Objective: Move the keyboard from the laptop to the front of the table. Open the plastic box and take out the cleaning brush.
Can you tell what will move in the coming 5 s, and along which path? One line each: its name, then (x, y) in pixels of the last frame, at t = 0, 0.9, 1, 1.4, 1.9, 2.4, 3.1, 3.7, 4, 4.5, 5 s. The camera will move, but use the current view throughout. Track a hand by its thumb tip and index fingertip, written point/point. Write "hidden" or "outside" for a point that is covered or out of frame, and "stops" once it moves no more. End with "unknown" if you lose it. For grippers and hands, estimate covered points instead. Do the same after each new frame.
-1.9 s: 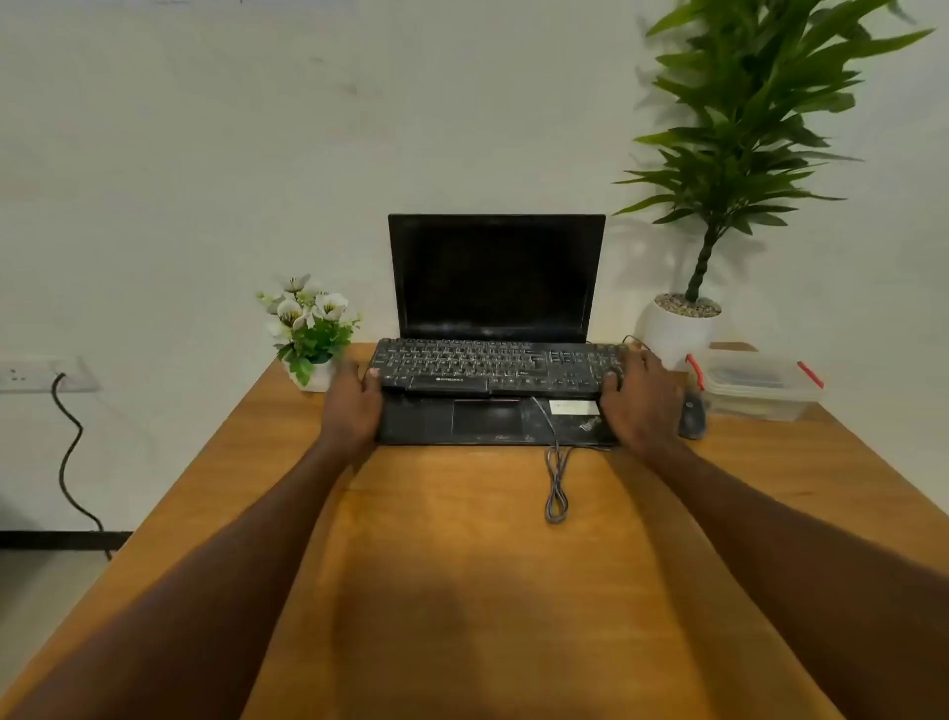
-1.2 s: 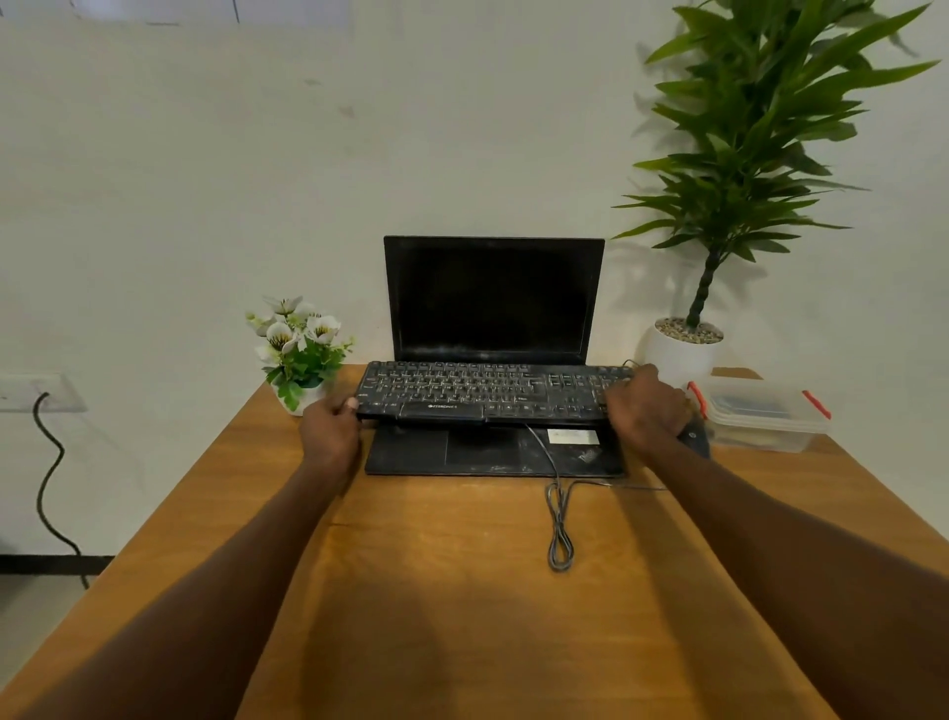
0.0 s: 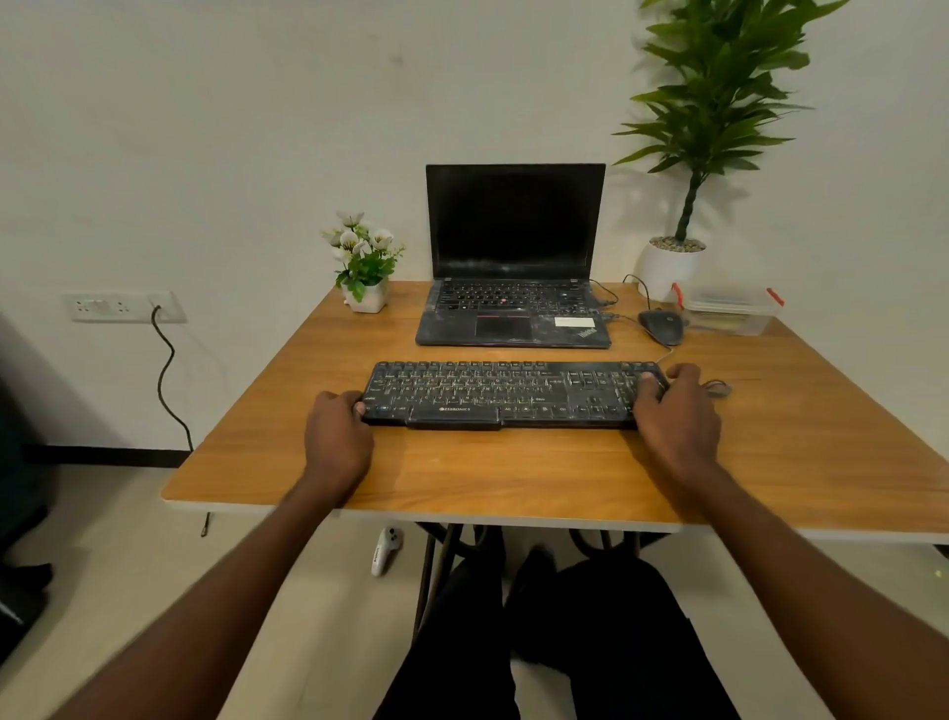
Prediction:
black external keyboard: (512, 393) (514, 385) (516, 384) (493, 386) stops
clear plastic box with red latches: (727, 313) (727, 313) (727, 313) (727, 313) (722, 311) (752, 326) (785, 396) (788, 393) (787, 392) (781, 387) (789, 387)
clear plastic lid: (728, 297) (728, 297) (728, 297) (728, 297) (724, 294) (754, 306) (787, 371) (793, 371) (794, 369) (787, 367) (807, 356)
left hand: (349, 404)/(360, 396) (367, 381)/(357, 360) (393, 370)/(389, 343) (642, 334)/(638, 312) (689, 302)/(678, 285) (731, 300)/(710, 287) (744, 364)/(736, 358) (747, 370)/(726, 369) (757, 371)/(731, 373) (750, 369)/(724, 373) (742, 360)/(727, 348)
right hand: (648, 375)/(669, 380) (652, 365)/(671, 351) (659, 366)/(671, 346) (748, 350)/(758, 329) (776, 291)/(778, 284) (811, 313)/(807, 300) (870, 379)/(864, 366) (864, 377)/(865, 365) (865, 379)/(866, 364) (865, 376)/(848, 377) (870, 390)/(883, 370)

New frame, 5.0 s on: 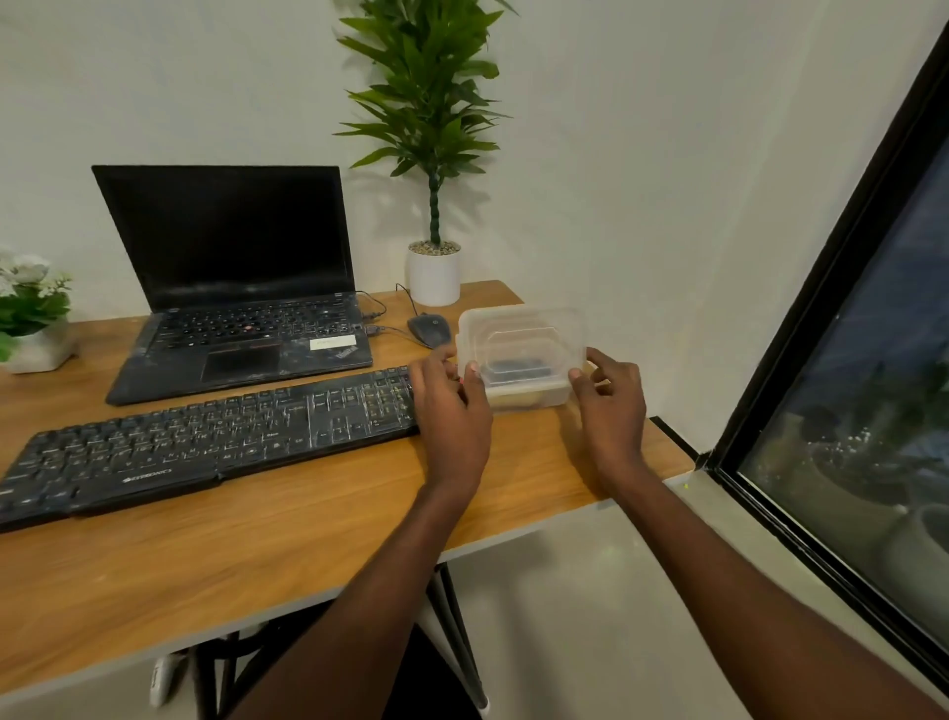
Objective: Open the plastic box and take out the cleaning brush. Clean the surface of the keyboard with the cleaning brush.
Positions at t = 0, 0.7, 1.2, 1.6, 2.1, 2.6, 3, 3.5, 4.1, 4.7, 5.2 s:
clear plastic lid: (520, 349) (546, 442) stops
black cleaning brush: (519, 368) (519, 368) (507, 372) (506, 374) (513, 366) (533, 334) (470, 337) (322, 372) (164, 418) (96, 402) (89, 405)
left hand: (469, 362)/(458, 352) (463, 454)/(500, 443) (478, 411)/(469, 381) (477, 409)/(470, 380) (480, 407)/(473, 378) (488, 420)/(493, 387) (409, 387)/(406, 355) (301, 407)/(284, 364) (137, 461)/(119, 414) outside outside
right hand: (580, 369)/(587, 349) (602, 424)/(591, 407) (506, 341)/(529, 346) (493, 365)/(522, 344) (502, 376)/(527, 354) (526, 334)/(535, 326) (466, 331)/(471, 324) (316, 374)/(333, 336) (148, 437)/(169, 381) (66, 419)/(113, 360) (56, 428)/(110, 355)

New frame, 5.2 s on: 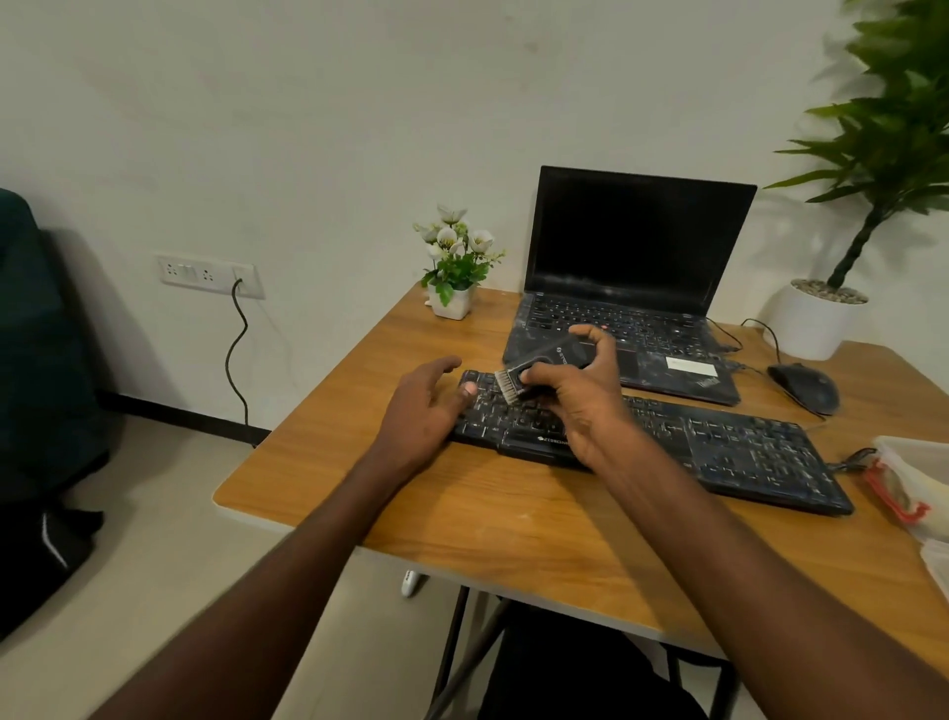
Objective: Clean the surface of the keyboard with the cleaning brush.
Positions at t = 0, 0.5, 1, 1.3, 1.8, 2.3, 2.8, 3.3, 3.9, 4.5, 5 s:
black cleaning brush: (543, 370) (501, 342) (494, 337) (491, 342) (488, 343) (483, 339) (487, 341) (477, 338) (504, 339) (501, 337) (516, 344)
left hand: (473, 380)/(459, 355) (513, 424)/(454, 345) (509, 404)/(459, 342) (514, 421)/(446, 339) (516, 422)/(437, 329) (515, 421)/(433, 329) (518, 421)/(435, 331) (515, 422)/(434, 335) (515, 419)/(446, 335) (515, 435)/(453, 337) (513, 435)/(456, 343)
right hand: (521, 381)/(564, 332) (486, 361)/(508, 306) (482, 361)/(488, 301) (484, 367)/(477, 303) (483, 368)/(480, 301) (477, 361)/(467, 300) (486, 361)/(467, 310) (481, 360)/(457, 310) (502, 359)/(489, 300) (495, 359)/(483, 298) (509, 365)/(508, 308)

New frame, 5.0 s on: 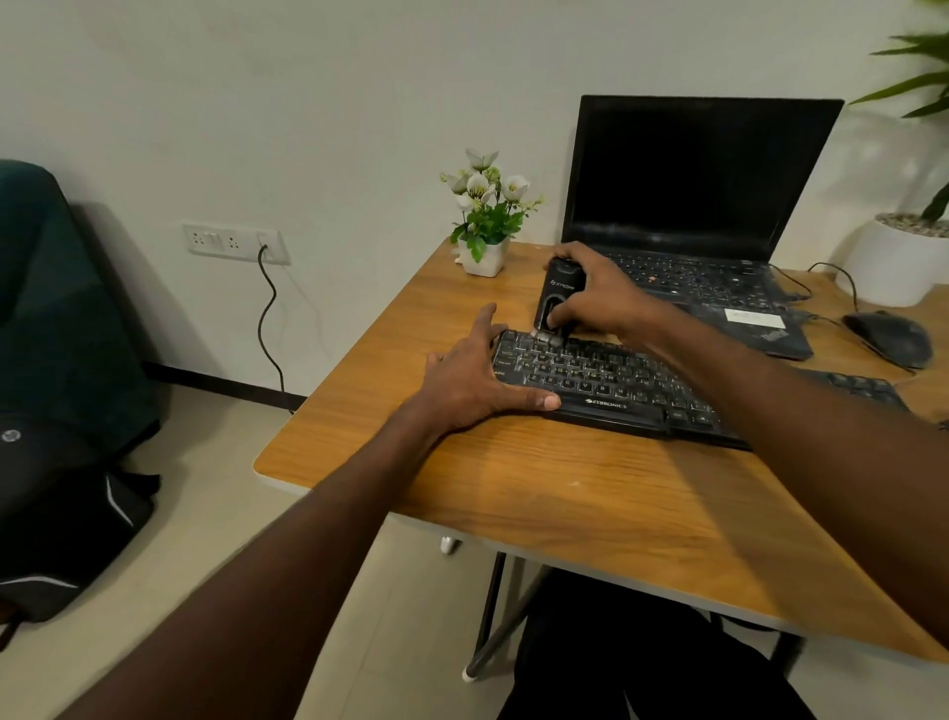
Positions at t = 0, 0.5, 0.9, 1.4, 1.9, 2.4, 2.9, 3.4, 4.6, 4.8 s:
black cleaning brush: (559, 298) (570, 293) (569, 300) (584, 289) (580, 296) (591, 296) (600, 297) (615, 302) (648, 310) (659, 302)
left hand: (560, 398)/(493, 300) (560, 397)/(498, 304) (561, 396)/(504, 309) (561, 397)/(500, 307) (563, 409)/(504, 308) (563, 408)/(504, 310) stops
right hand: (552, 322)/(548, 260) (560, 321)/(566, 261) (557, 322)/(555, 265) (568, 313)/(573, 252) (574, 320)/(555, 264) (581, 322)/(565, 263) (593, 320)/(589, 265) (610, 326)/(589, 268) (649, 336)/(634, 278) (653, 332)/(638, 275)

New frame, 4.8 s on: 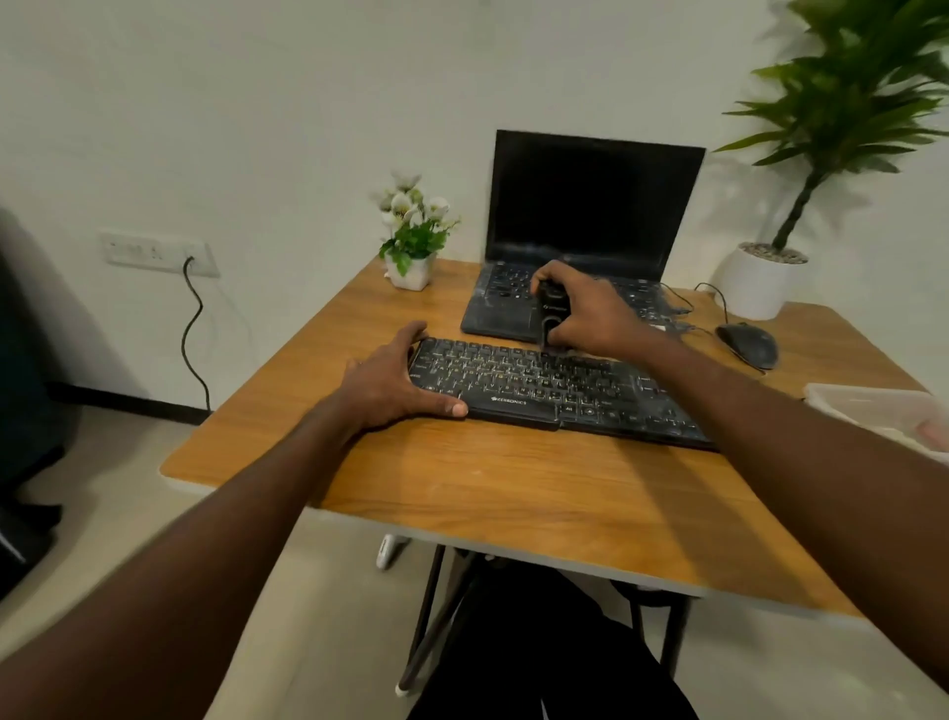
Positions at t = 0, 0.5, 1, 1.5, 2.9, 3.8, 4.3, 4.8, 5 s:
black cleaning brush: (553, 312) (571, 322) (579, 325) (617, 327) (667, 327) (740, 338) (726, 345) (727, 346) (718, 343)
left hand: (470, 405)/(427, 321) (509, 356)/(476, 326) (498, 360)/(475, 330) (495, 359)/(475, 333) (603, 391)/(571, 357) stops
right hand: (550, 338)/(535, 288) (563, 341)/(551, 290) (574, 344)/(564, 290) (614, 348)/(613, 293) (660, 349)/(660, 294) (728, 362)/(733, 306) (721, 375)/(714, 316) (722, 368)/(709, 311) (718, 367)/(702, 310)

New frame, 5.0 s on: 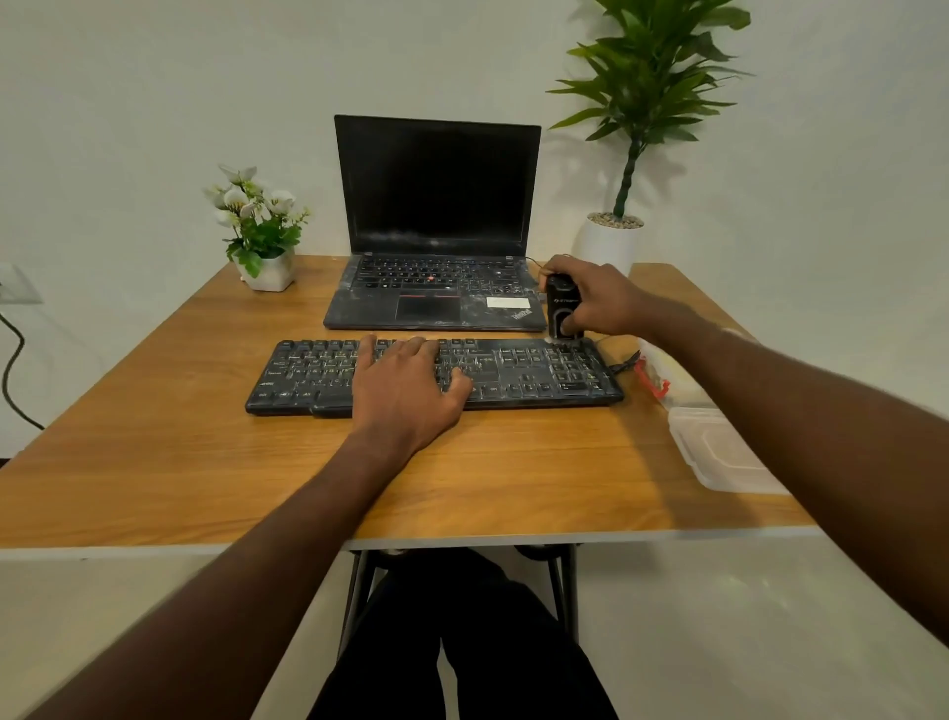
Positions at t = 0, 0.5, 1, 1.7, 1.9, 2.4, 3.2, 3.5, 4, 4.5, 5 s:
black cleaning brush: (562, 307) (572, 303) (559, 305) (562, 304) (555, 306) (573, 294) (574, 305) (568, 309) (561, 306) (576, 302) (516, 297)
left hand: (460, 368)/(431, 344) (459, 368)/(428, 355) (457, 368)/(428, 361) (458, 368)/(428, 357) (457, 368)/(427, 359) (457, 368)/(429, 359) (456, 368)/(428, 360) (457, 369)/(427, 360) (457, 369)/(427, 362) (459, 368)/(428, 356) (421, 352)/(392, 322)
right hand: (565, 330)/(545, 278) (571, 326)/(562, 273) (557, 330)/(555, 273) (552, 321)/(549, 270) (551, 326)/(545, 275) (574, 325)/(564, 271) (572, 324)/(559, 276) (572, 332)/(550, 285) (565, 326)/(539, 278) (579, 325)/(566, 273) (511, 317)/(508, 258)

